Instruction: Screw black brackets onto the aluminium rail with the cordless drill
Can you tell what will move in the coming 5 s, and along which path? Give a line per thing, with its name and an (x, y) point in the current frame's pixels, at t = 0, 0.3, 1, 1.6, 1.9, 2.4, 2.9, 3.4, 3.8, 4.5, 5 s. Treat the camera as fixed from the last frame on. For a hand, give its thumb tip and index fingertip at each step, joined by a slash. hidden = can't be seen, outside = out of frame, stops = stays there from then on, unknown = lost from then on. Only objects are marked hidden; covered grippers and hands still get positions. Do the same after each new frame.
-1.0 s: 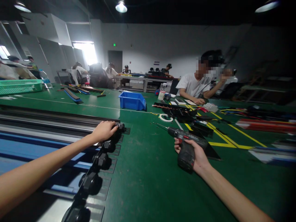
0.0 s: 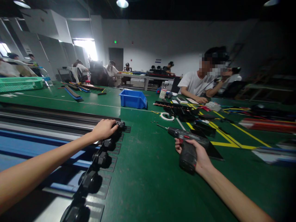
black and red cordless drill: (188, 144) (188, 144) (183, 146) (173, 151) (172, 152) (171, 154) stops
left hand: (119, 126)/(115, 127) (119, 125)/(115, 128) (119, 125)/(115, 127) (121, 127)/(121, 124) (128, 133)/(130, 128) (128, 134)/(129, 134) (128, 136)/(132, 133) (128, 136)/(130, 135) (126, 134)/(128, 133) stops
right hand: (185, 142)/(180, 136) (186, 142)/(180, 136) (181, 145)/(172, 138) (170, 150)/(162, 144) (170, 150)/(160, 145) (169, 153)/(159, 148) stops

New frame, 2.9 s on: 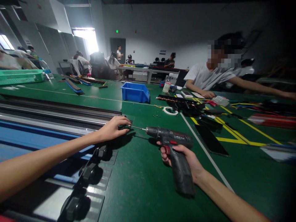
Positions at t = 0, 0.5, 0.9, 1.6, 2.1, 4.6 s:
black and red cordless drill: (174, 149) (174, 149) (174, 149) (174, 149) (174, 149) (170, 136)

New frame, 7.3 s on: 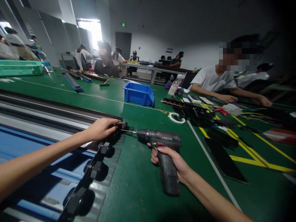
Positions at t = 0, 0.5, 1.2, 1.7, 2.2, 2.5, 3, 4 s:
black and red cordless drill: (162, 147) (163, 148) (160, 148) (161, 148) (161, 146) (166, 148) (162, 143) (155, 145)
left hand: (117, 127)/(122, 124) (119, 127)/(119, 125) (119, 127)/(118, 127) (120, 124)/(116, 126) (111, 126)/(110, 124) stops
right hand: (158, 148)/(154, 149) (157, 149)/(154, 151) (155, 150)/(149, 148) (156, 149)/(150, 148) (158, 149)/(150, 147) (164, 150)/(157, 145) (166, 137)/(153, 144) (155, 147)/(148, 160)

